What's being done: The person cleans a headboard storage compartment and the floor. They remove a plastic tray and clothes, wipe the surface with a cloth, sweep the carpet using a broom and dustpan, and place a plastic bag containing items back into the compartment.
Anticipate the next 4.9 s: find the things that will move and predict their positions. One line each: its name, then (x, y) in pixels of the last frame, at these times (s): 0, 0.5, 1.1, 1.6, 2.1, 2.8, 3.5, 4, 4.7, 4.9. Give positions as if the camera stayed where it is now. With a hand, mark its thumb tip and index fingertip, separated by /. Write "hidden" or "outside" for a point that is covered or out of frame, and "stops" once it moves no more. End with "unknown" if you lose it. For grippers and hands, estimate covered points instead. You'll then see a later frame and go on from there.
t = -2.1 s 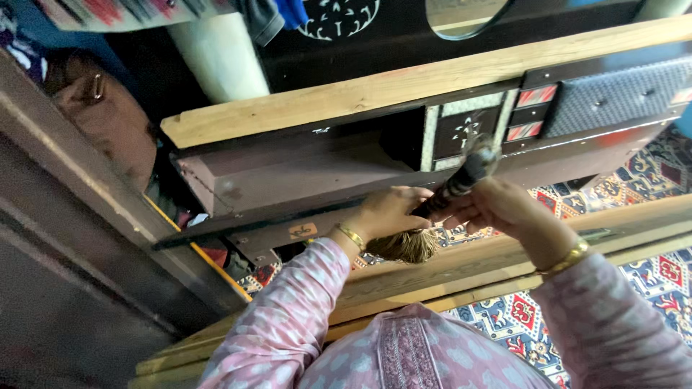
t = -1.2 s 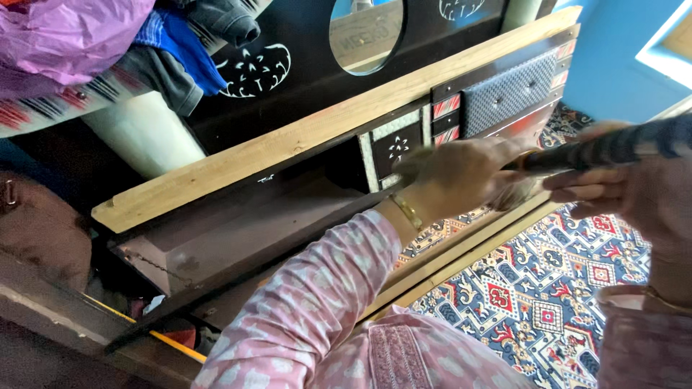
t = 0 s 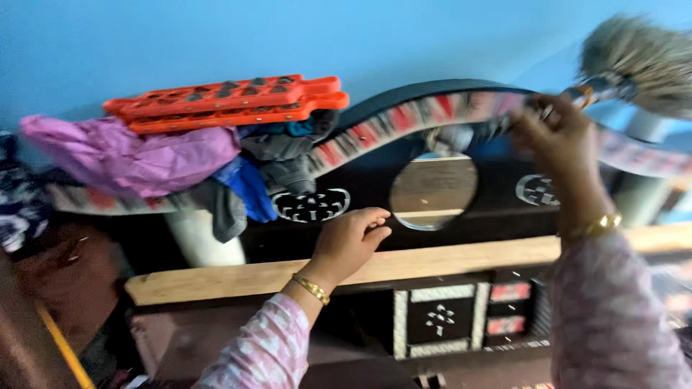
short straw broom with black handle: (584, 95) (370, 46) (370, 46) (370, 46) (370, 46) hidden hidden hidden hidden hidden
pair of orange plastic jingle clappers: (227, 104) (227, 104) (227, 104) (227, 104) (259, 77) (294, 80) (246, 279) (272, 334) (264, 363) (271, 364)
left hand: (388, 231)/(386, 215) (369, 232)/(365, 219) (355, 235)/(349, 224) (270, 240)/(265, 228) (181, 251)/(179, 240) (172, 278)/(154, 263) (187, 346)/(187, 336) (184, 365)/(180, 363) (201, 365)/(202, 356) (203, 361)/(204, 351)
right hand: (515, 114)/(525, 103) (437, 75)/(461, 68) (427, 103)/(436, 91) (284, 161)/(280, 137) (234, 109)/(203, 64) (243, 132)/(226, 112) (234, 317)/(224, 294) (247, 357)/(246, 332) (253, 370)/(250, 349) (255, 368)/(258, 348)

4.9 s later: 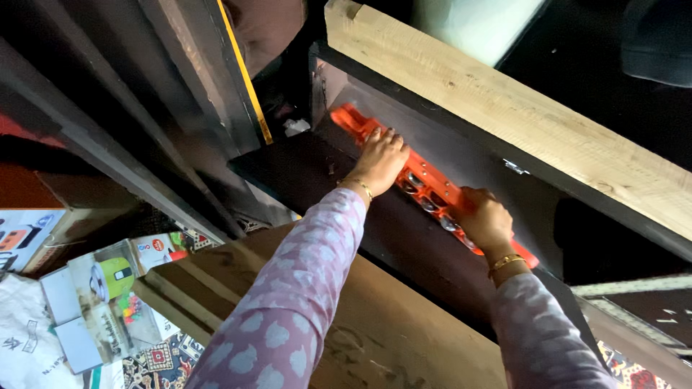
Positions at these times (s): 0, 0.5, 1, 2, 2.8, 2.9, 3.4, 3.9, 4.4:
pair of orange plastic jingle clappers: (430, 189) (413, 168) (417, 163) (420, 166) (417, 135) (419, 134) (410, 151) (393, 204) (393, 204)
left hand: (399, 157)/(402, 145) (403, 183)/(399, 175) (401, 183)/(404, 167) (407, 181)/(399, 163) (409, 183)/(403, 169) (409, 185)/(402, 170) (413, 181)/(409, 168) (394, 146)/(394, 133) (403, 130)/(404, 116)
right hand: (448, 208)/(461, 188) (445, 188)/(451, 181) (434, 191)/(443, 167) (473, 219)/(508, 219) (499, 194)/(498, 173) (504, 191)/(495, 173) (449, 193)/(467, 185) unknown

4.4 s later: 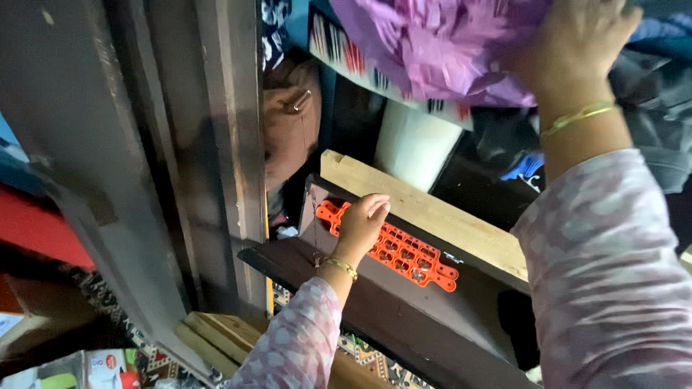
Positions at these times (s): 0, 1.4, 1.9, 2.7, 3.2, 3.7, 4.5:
pink plastic bag: (454, 43) (467, 276) (464, 272) (484, 310) (488, 336) (482, 332) (486, 338)
left hand: (388, 204)/(388, 197) (455, 202)/(451, 204) (436, 194)/(440, 206) (408, 195)/(400, 207) (390, 205)/(370, 228) (389, 205)/(371, 231) (420, 261)/(424, 246)
right hand: (519, 49)/outside (480, 334)/(492, 308) (450, 359)/(426, 331) (616, 343)/(601, 384) (635, 369)/outside (623, 379)/outside (609, 365)/outside

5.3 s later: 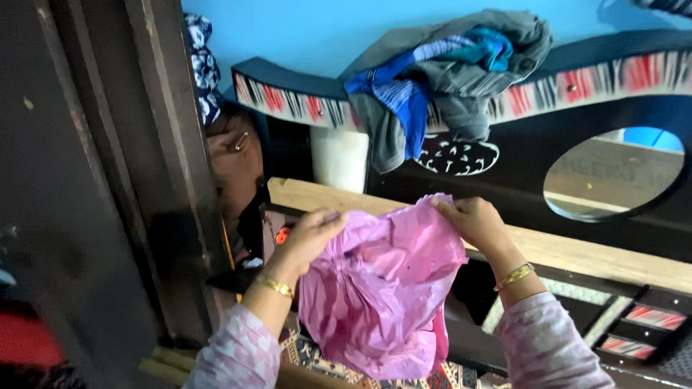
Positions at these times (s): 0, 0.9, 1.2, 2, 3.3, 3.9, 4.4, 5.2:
pink plastic bag: (381, 292) (377, 264) (366, 256) (367, 279) (383, 327) (379, 342) (349, 330) (346, 314)
gray garment: (460, 81) (448, 67) (442, 78) (389, 67) (457, 200) (444, 230) (429, 258) (383, 327)
blue patterned sweater: (416, 86) (380, 93) (384, 98) (383, 71) (508, 184) (429, 180) (467, 277) hidden
left hand: (347, 219)/(353, 221) (335, 216)/(345, 212) (328, 215)/(341, 213) (324, 214)/(332, 206) (353, 239)/(360, 224) (355, 257)/(363, 221) (366, 250)/(372, 226) (383, 246)/(391, 240)
right hand: (434, 205)/(451, 222) (389, 69)/(398, 24) (395, 73)/(396, 27) (508, 19)/(510, 16) (513, 180)/(509, 171) (475, 218)/(453, 210) (433, 272)/(428, 251) (382, 254)/(390, 243)

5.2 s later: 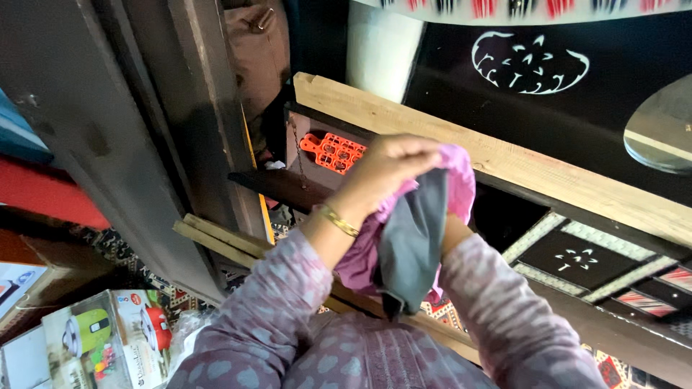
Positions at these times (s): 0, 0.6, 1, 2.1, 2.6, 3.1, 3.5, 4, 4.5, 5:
pink plastic bag: (378, 227) (394, 232) (420, 238) (446, 236) (418, 228) (423, 230) (427, 232) (427, 232) (425, 242) (412, 236)
gray garment: (414, 243) (437, 200) (453, 219) (582, 125) (514, 127) (429, 130) (412, 151) (405, 144) (456, 127) (439, 144)
blue patterned sweater: hidden hidden hidden (457, 213) (451, 232) (476, 248) stops
left hand: (435, 159)/(446, 153) (395, 129)/(395, 123) (429, 151)/(432, 148) (407, 150)/(411, 147) (384, 152)/(388, 149) (416, 169)/(404, 152) (405, 158)/(404, 169) (398, 160)/(395, 169) (422, 190)/(414, 143) (405, 177)/(404, 151)
right hand: (428, 169)/(440, 157) (456, 154)/(458, 149) (445, 173)/(450, 171) (617, 65)/(624, 45) unknown

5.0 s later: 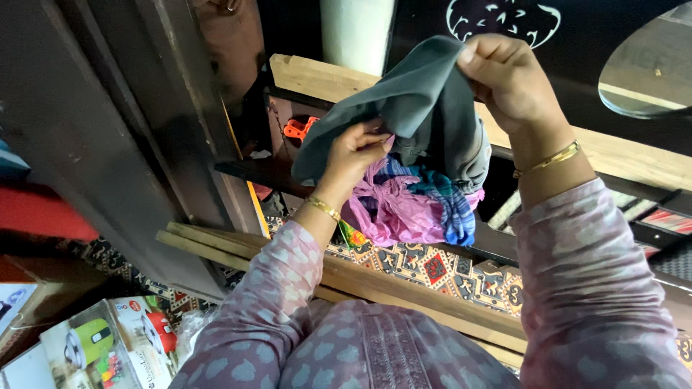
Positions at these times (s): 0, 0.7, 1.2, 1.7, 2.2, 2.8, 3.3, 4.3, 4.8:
pink plastic bag: (400, 205) (395, 207) (394, 217) (399, 199) (390, 199) (382, 193) (385, 193) (382, 184) (385, 192)
gray garment: (411, 103) (393, 123) (417, 119) (511, 122) (436, 159) (418, 144) (420, 151) (438, 166) (418, 138)
blue patterned sweater: (443, 200) (443, 200) (443, 200) (443, 200) (443, 200) (443, 200) (433, 201) (410, 180) (416, 163)
left hand: (386, 148)/(383, 122) (397, 151)/(391, 136) (397, 167)/(389, 148) (388, 144)/(391, 143) (400, 152)/(404, 146) (362, 136)/(364, 127) (370, 138)/(372, 128) (390, 165)/(396, 159) (367, 141)/(371, 135)
right hand: (464, 51)/(458, 69) (383, 77)/(406, 66) (336, 133)/(331, 126) (487, 116)/(493, 108) (376, 162)/(373, 160) (434, 173)/(426, 177) (448, 225)/(452, 209) (383, 208)/(377, 203) (416, 171)/(418, 158)

